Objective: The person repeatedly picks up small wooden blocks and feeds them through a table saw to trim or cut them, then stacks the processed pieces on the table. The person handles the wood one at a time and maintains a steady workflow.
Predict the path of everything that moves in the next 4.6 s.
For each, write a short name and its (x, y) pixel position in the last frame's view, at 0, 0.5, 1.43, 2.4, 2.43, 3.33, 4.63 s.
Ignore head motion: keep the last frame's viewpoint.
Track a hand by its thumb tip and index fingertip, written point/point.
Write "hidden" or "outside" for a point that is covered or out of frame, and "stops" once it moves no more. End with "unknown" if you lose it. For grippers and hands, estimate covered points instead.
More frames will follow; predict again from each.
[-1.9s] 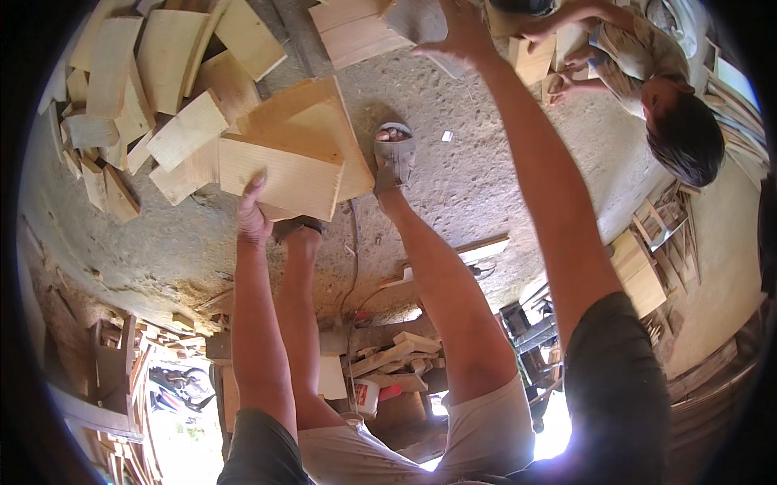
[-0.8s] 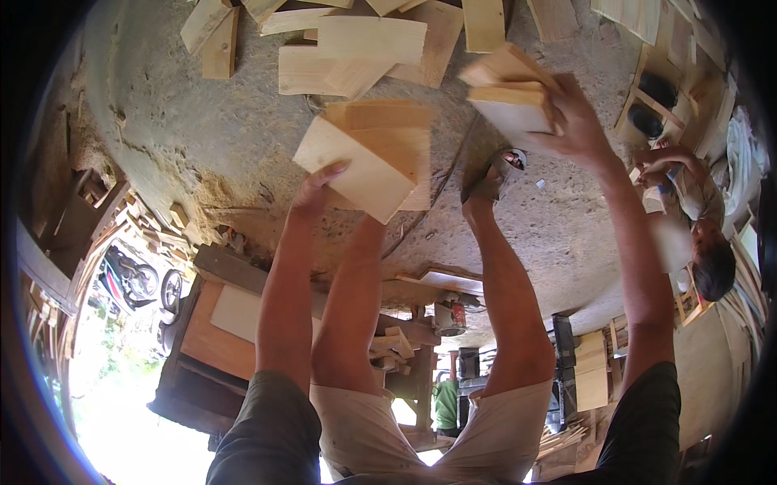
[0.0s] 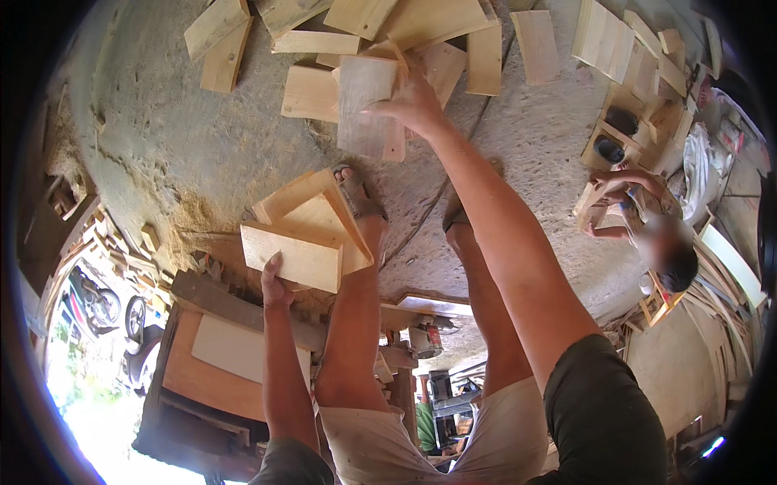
bunch of pale wooden blocks: (307, 230) (297, 221) outside (345, 321) (347, 331) outside outside
bunch of mixed brown wooden blocks: (376, 103) (432, 117) (414, 36) (468, 278) (471, 296) hidden outside
left hand: (273, 258)/(282, 240) (252, 257)/(263, 230) outside (310, 346)/(314, 321) (312, 358)/(316, 332) outside outside
right hand: (367, 109)/(396, 62) (454, 145)/(452, 111) (468, 20)/(478, 14) (510, 349)/(538, 286) (514, 369)/(542, 303) unknown

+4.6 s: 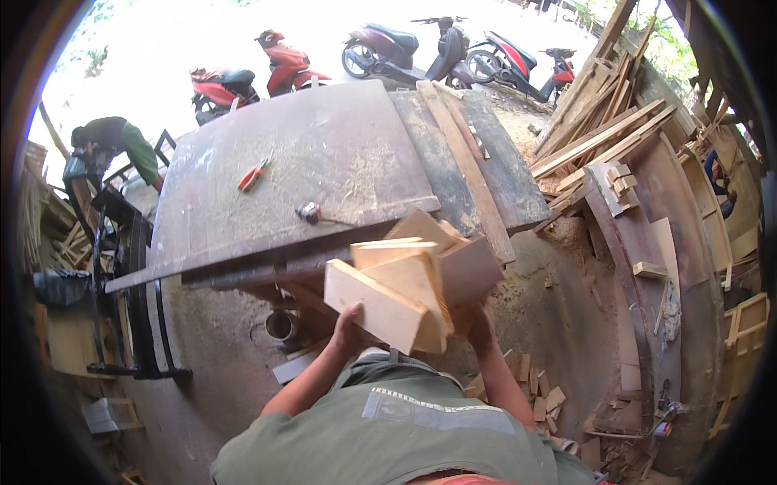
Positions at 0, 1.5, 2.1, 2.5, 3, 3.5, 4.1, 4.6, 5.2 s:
bunch of pale wooden blocks: (391, 291) (324, 181) stops
bunch of mixed brown wooden blocks: (447, 257) (370, 174) stops
pale wooden block: hidden (419, 208) (509, 206) (494, 194) (493, 197) (491, 198) (485, 193) stops
left hand: (353, 305)/(375, 295) (387, 196)/(395, 188) (444, 257)/(447, 264) (430, 269)/(436, 274) (409, 280)/(413, 273) (397, 273)/(401, 265) (448, 266)/(450, 275) (481, 231)/(473, 231) (486, 223)/(480, 194)
right hand: (465, 298)/(466, 280) (481, 217)/(473, 198) (518, 212)/(516, 203) (506, 199)/(504, 191) (507, 230)/(499, 210) (509, 225)/(504, 208) (488, 219)/(494, 198) (500, 202)/(496, 198) (501, 216)/(497, 198)

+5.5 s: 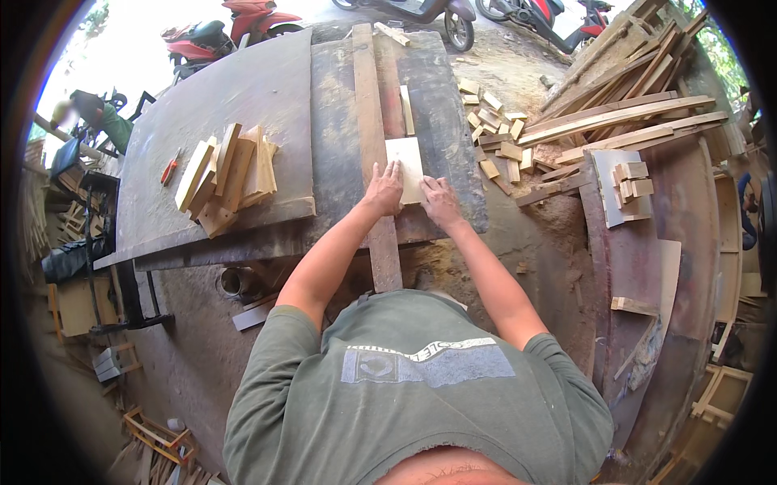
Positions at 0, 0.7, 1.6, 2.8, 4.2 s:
pale wooden block: (406, 170) (401, 143) (395, 107) (373, 42) (317, 169)
left hand: (399, 208)/(399, 169) (397, 177)/(395, 140) (392, 138)/(392, 104) (365, 52)/(366, 44) (219, 138)/(212, 138)
right hand: (424, 204)/(422, 182) (475, 179)/(483, 187) (476, 182)/(483, 192) (467, 179)/(484, 190) (477, 188)/(494, 181)

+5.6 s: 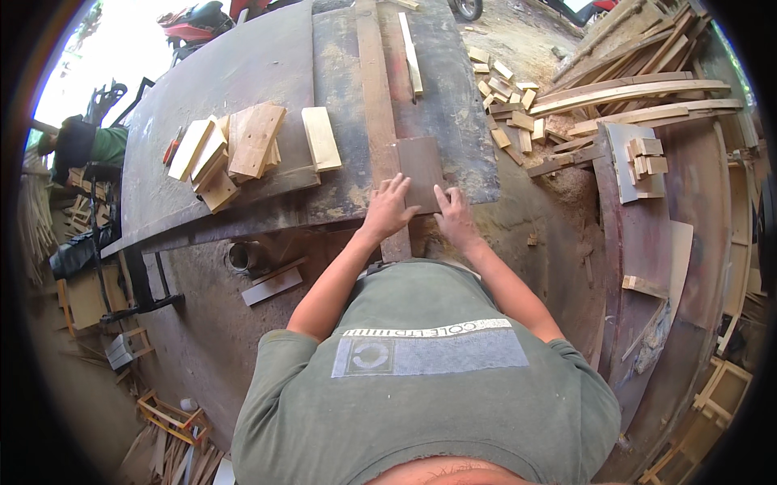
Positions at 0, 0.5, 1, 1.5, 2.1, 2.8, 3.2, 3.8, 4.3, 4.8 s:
dark-faced wooden block: (420, 173) (416, 156) (413, 131) (412, 119) (407, 102) (404, 83) (398, 72) (388, 23) (383, 22) (384, 5)
left hand: (414, 209)/(404, 178) (414, 199)/(414, 157) (403, 166)/(407, 128) (403, 151)/(407, 115) (400, 132)/(403, 97) (397, 112)/(400, 79) (396, 101)/(400, 70) (400, 38)/(388, 23) (400, 23)/(381, 13) (390, 17)/(383, 16)
right hand: (437, 217)/(439, 188) (438, 193)/(434, 167) (434, 165)/(430, 140) (481, 135)/(493, 144) (482, 137)/(489, 152) (482, 138)/(490, 154) (484, 136)/(491, 154) (481, 141)/(490, 161) (478, 139)/(488, 159) (478, 138)/(492, 153)

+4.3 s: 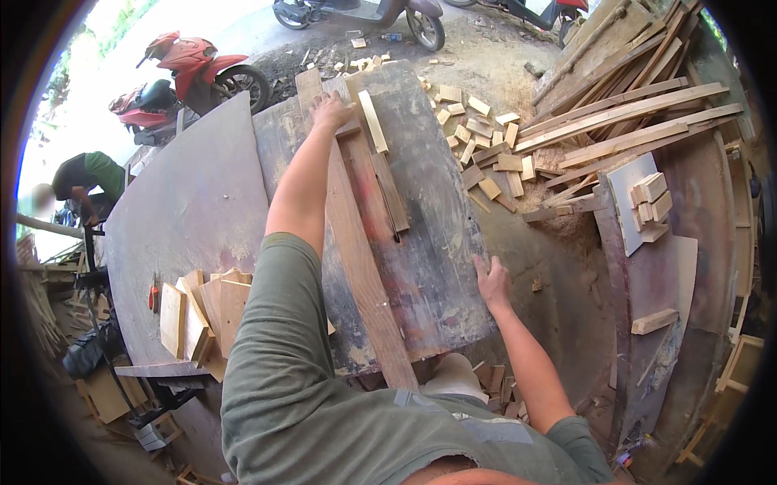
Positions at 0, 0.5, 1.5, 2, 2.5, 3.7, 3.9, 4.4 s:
dark-faced wooden block: (340, 105) (335, 85) (300, 320) stops
knotty tan wooden block: hidden hidden (252, 322) (430, 325) (416, 313) (392, 241) (389, 232) (380, 205)
left hand: (360, 107)/(335, 94) (347, 100)/(338, 98) (263, 330)/(244, 311) (421, 341)/(402, 320) (420, 349)/(411, 311) (393, 279)/(382, 233) (390, 272)/(380, 226) (383, 245)/(371, 198)
right hand: (475, 257)/(488, 270) (476, 257)/(492, 259) (456, 286)/(478, 263) (438, 347)/(448, 314) (440, 342)/(440, 316) (475, 249)/(491, 239) stops

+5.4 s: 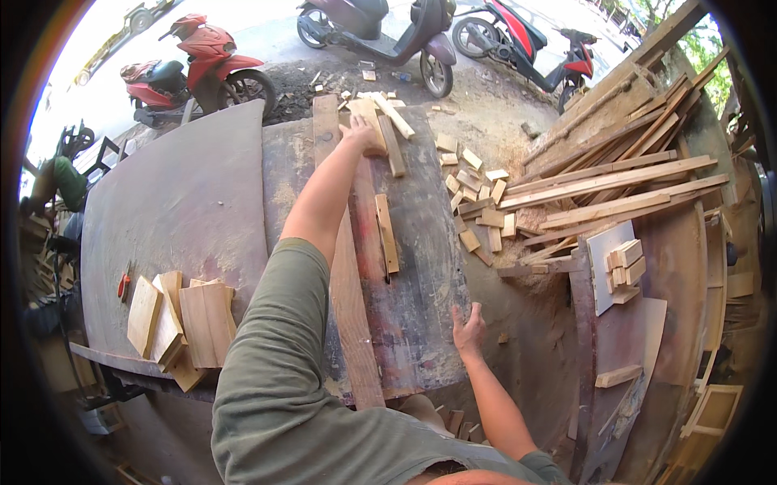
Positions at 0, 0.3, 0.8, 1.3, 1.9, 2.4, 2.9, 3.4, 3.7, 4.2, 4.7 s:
knotty tan wooden block: (365, 125) (369, 113) (254, 285) (279, 328) stops
wide striped wooden block: hidden hidden hidden (212, 309) (212, 361) (413, 372) (404, 351) (399, 320) (395, 301) (390, 276) (386, 248)
left hand: (382, 153)/(364, 120) (394, 132)/(368, 117) (282, 322)/(248, 295) (243, 320)/(200, 310) (196, 384)/(217, 340) (402, 397)/(391, 369) (393, 389)/(388, 354) (377, 356)/(375, 324) (376, 340)/(374, 305) (373, 319)/(370, 281) (366, 290)/(365, 252)
right hand: (455, 307)/(471, 304) (456, 309)/(475, 305) (458, 297)/(474, 293) (462, 285)/(475, 278) (425, 401)/(445, 380) (424, 402)/(437, 366) (433, 378)/(433, 358) (431, 349)/(426, 326) (429, 331)/(422, 307) (425, 306)/(418, 282) (420, 278)/(413, 252)

